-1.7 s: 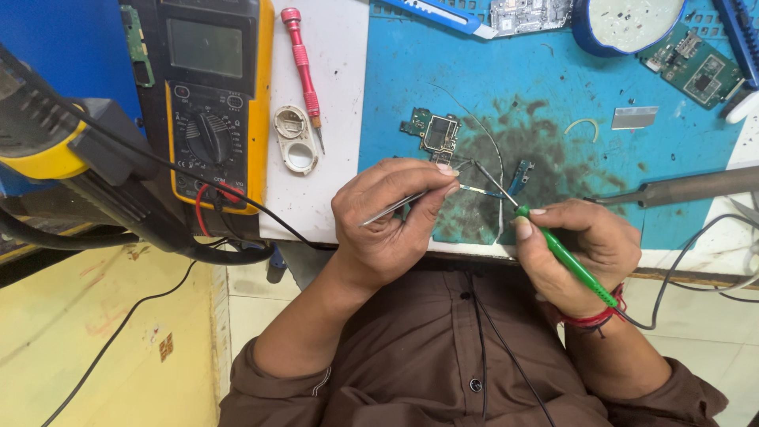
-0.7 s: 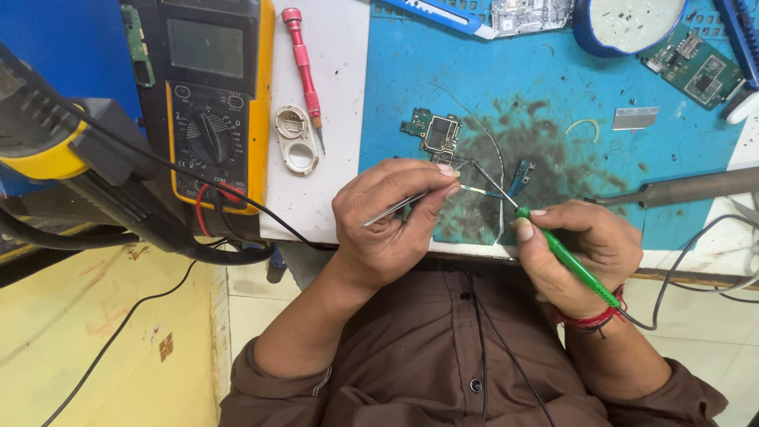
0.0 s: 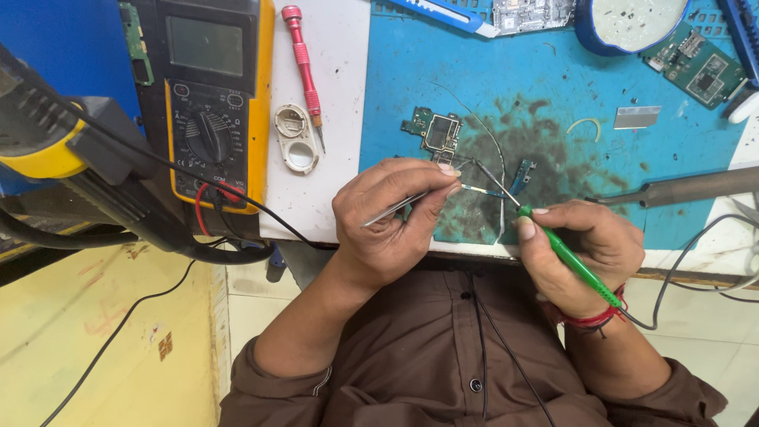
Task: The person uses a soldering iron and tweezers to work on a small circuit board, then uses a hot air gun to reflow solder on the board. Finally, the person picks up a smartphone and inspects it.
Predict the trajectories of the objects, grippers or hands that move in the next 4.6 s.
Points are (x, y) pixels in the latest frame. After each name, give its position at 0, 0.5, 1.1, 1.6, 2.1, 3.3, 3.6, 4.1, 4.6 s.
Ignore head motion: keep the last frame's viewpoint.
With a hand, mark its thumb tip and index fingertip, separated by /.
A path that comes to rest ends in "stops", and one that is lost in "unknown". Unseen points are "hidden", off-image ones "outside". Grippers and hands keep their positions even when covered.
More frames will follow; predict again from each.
green-handled soldering iron: (554, 240) (553, 238) (552, 240) (551, 239) (558, 239) (610, 231) stops
metal tweezers: (415, 197) (415, 196) (415, 196) (416, 195) (414, 195) (465, 127) (473, 127) (473, 122) (453, 157)
tiny electronic component: (473, 160) (472, 160) (471, 161) (471, 160) (473, 161) (526, 101) (530, 102) (529, 100) hidden
left hand: (452, 187)/(447, 175) (452, 186)/(447, 174) (450, 186)/(447, 174) (452, 186)/(446, 174) (451, 186)/(446, 174) (502, 125)/(500, 103) (509, 122)/(509, 107) (509, 118)/(510, 103) (496, 147)/(498, 135)
right hand: (526, 219)/(541, 213) (528, 219)/(543, 212) (525, 221)/(540, 216) (525, 221)/(539, 215) (535, 219)/(552, 213) (606, 219)/(618, 213) (604, 221)/(617, 213) stops

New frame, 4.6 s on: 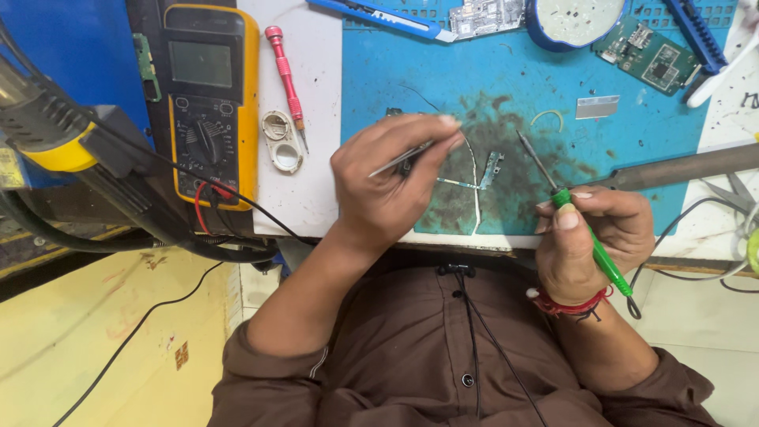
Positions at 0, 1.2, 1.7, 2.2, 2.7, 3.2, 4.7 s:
green-handled soldering iron: (579, 221) (549, 226) (544, 225) (543, 224) (532, 226) stops
metal tweezers: (415, 152) (386, 182) (385, 185) (389, 188) stops
left hand: (454, 140)/(453, 128) (417, 178)/(401, 165) (418, 180)/(405, 173) stops
right hand: (574, 213)/(586, 204) (535, 211)/(548, 209) (526, 211)/(542, 208) (525, 210)/(540, 208) (514, 210)/(527, 207) stops

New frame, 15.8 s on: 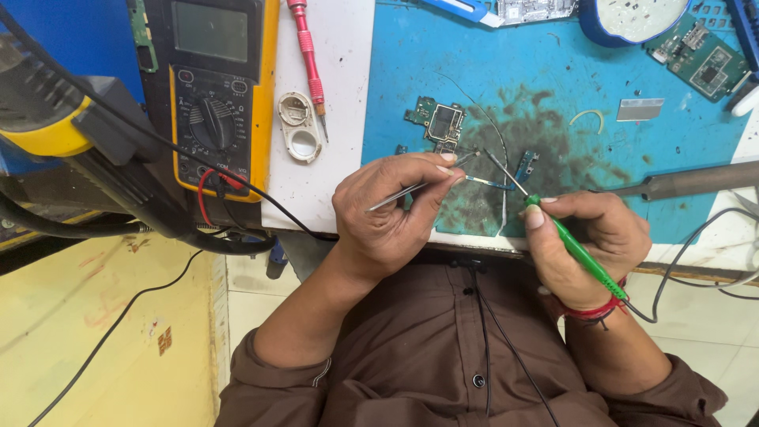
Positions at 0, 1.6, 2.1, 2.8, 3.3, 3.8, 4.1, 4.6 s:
metal tweezers: (421, 184) (394, 191) (391, 192) (457, 272) (494, 259) (552, 222) (545, 221) (538, 218)
left hand: (458, 176)/(443, 171) (426, 189)/(408, 177) (424, 187)/(407, 177) (482, 274)/(476, 258) (510, 328)/(505, 297) (444, 206)/(434, 189) (447, 206)/(438, 192) (447, 206)/(438, 194)
right hand: (537, 208)/(553, 210) outside unknown

